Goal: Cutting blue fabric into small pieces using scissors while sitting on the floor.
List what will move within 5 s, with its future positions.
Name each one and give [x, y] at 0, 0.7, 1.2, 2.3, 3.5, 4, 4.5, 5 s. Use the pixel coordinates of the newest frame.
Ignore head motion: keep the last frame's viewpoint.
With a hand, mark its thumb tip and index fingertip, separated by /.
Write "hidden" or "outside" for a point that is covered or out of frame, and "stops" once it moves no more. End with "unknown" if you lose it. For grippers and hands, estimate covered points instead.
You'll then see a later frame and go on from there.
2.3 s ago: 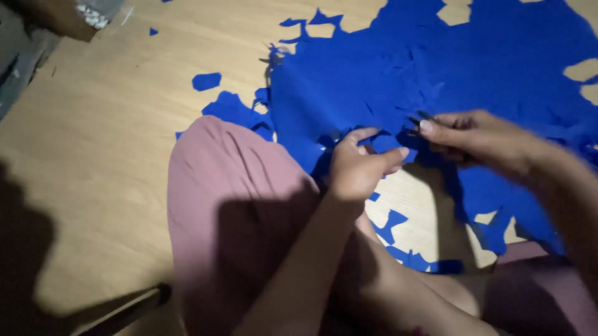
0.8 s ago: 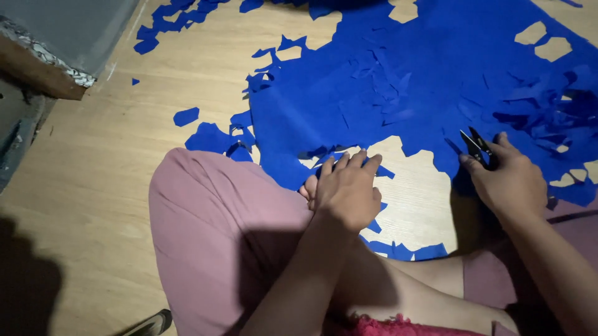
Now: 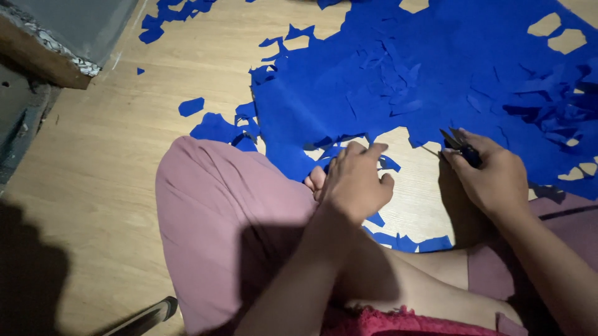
black thread snips: [462, 147] [460, 150] [460, 150] [462, 146] [565, 163] [549, 147] [496, 181] [498, 177]
left hand: [385, 174]/[385, 145] [383, 134]/[383, 137] [390, 138]/[390, 143] [384, 151]/[384, 145] [408, 157]/[403, 131] [471, 143]/[443, 148] [453, 153]/[422, 143] [459, 162]/[429, 141]
right hand: [449, 151]/[456, 133] [451, 156]/[452, 140] [452, 157]/[452, 141] [456, 154]/[457, 138] [549, 167]/[546, 155] [525, 152]/[508, 154] [505, 174]/[477, 184] [505, 163]/[494, 177]

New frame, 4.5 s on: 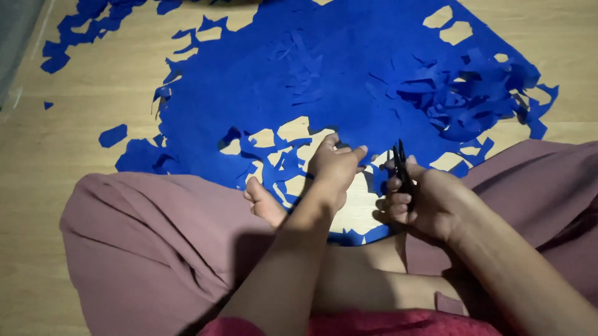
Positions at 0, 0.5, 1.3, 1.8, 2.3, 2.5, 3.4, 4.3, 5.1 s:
black thread snips: [403, 170] [402, 167] [399, 162] [398, 155] [424, 154] [439, 154] [412, 93] [404, 117] [362, 99]
large blue fabric sheet: [327, 79] [337, 79] [333, 80] [330, 78] [325, 77] [319, 74] [305, 89] [304, 91] [295, 89]
left hand: [362, 146]/[339, 138] [368, 154]/[345, 137] [364, 164]/[344, 135] [360, 163]/[337, 130] [320, 155]/[308, 121] [347, 156]/[358, 101] [352, 186]/[322, 129] [335, 189]/[332, 138] [335, 175]/[336, 147]
right hand: [409, 162]/[387, 174] [406, 153]/[398, 167] [404, 150]/[395, 167] [400, 143]/[405, 165] [459, 123]/[446, 144] [432, 117]/[394, 127] [375, 94]/[387, 114] [394, 127]/[403, 110] [345, 114]/[359, 114]

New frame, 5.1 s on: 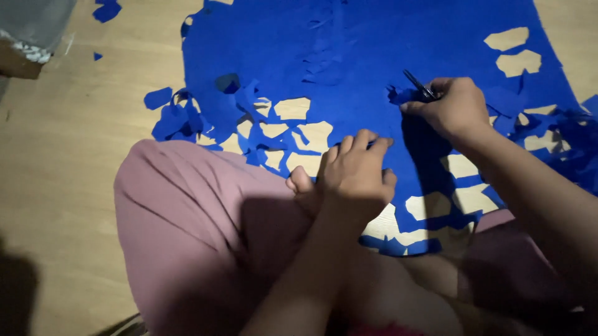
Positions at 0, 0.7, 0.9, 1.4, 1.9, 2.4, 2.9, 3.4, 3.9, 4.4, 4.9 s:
black thread snips: [423, 89] [501, 91] [454, 99] [429, 116] [592, 118] [542, 139] [482, 151] [435, 184] [428, 182] [430, 191] [418, 192]
bunch of cut blue fabric pieces: [400, 95] [470, 98] [410, 104] [267, 111] [275, 145] stops
left hand: [389, 171]/[392, 141] [390, 165]/[391, 141] [407, 133]/[395, 119] [274, 108]/[255, 99] [390, 193]/[402, 160] [397, 185]/[400, 176] [400, 179]/[371, 183] [383, 141]/[343, 138] [385, 162]/[363, 137] [385, 150]/[354, 131] [372, 168]/[351, 157]
right hand: [403, 105]/[417, 105] [478, 113]/[493, 101] [413, 119]/[441, 124] [396, 123]/[404, 118] [560, 117]/[559, 102] [506, 140]/[513, 143] [442, 179]/[483, 144] [433, 163]/[422, 171] [427, 166]/[427, 166] [427, 170]/[422, 181] [412, 173]/[401, 175]

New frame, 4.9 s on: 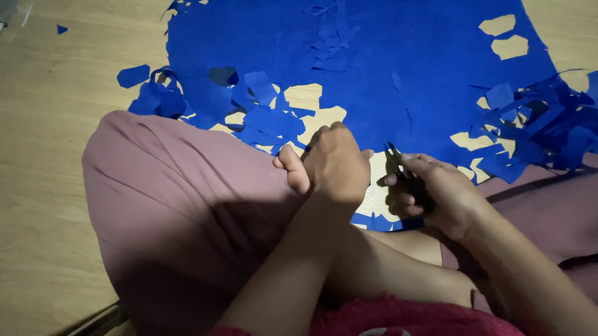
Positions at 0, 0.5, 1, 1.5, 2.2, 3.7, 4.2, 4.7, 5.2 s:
black thread snips: [407, 175] [409, 173] [422, 134] [413, 132] [384, 129] [450, 147] [445, 163] [450, 168] [434, 159]
large blue fabric sheet: [355, 61] [358, 62] [366, 46] [407, 53] [416, 55] [463, 73] [474, 78] [483, 75] [488, 75]
left hand: [363, 153]/[342, 142] [363, 144]/[348, 132] [340, 126]/[331, 101] [335, 133]/[308, 98] [324, 159]/[311, 119] [367, 167]/[374, 169] [372, 151]/[393, 114] [362, 162]/[394, 141] [383, 158]/[371, 153]
right hand: [402, 156]/[391, 160] [402, 154]/[394, 170] [412, 139]/[414, 122] [412, 136]/[397, 116] [393, 146]/[366, 111] [460, 168]/[441, 130] [430, 186]/[423, 142] [443, 179]/[437, 154] [438, 165]/[420, 135]

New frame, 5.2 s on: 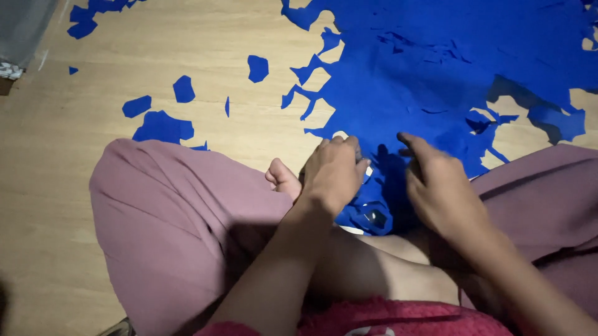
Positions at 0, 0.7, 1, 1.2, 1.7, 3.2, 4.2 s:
black thread snips: [413, 161] [389, 175] [420, 160] [455, 141] [447, 142] [413, 166] [423, 163]
large blue fabric sheet: [444, 79] [439, 85] [430, 84] [419, 81] [417, 77] [380, 77] [383, 74]
left hand: [366, 162]/[355, 159] [376, 131]/[358, 154] [328, 140]/[323, 129] [312, 144]/[320, 120] [357, 158]/[358, 108] [392, 121]/[379, 135] [389, 138]/[383, 132]
right hand: [416, 166]/[399, 139] [385, 190]/[391, 173] [400, 166]/[397, 150] [456, 147]/[440, 116] [448, 153]/[447, 145] [406, 140]/[396, 142] [424, 145]/[409, 145]

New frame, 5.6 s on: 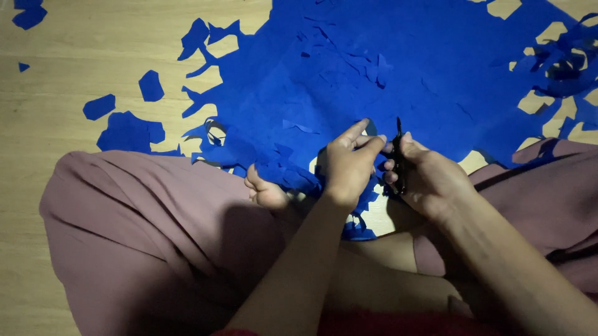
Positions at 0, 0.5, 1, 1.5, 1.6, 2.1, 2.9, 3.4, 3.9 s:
black thread snips: [399, 157] [395, 153] [395, 149] [394, 149] [393, 149] [391, 150] stops
right hand: [407, 131]/[387, 143] [402, 133]/[390, 136] [400, 129]/[393, 135] [399, 128]/[392, 137] [399, 126]/[391, 136] [397, 128]/[385, 140] [393, 131]/[386, 141] [396, 127]/[391, 132] [382, 128]/[378, 135]

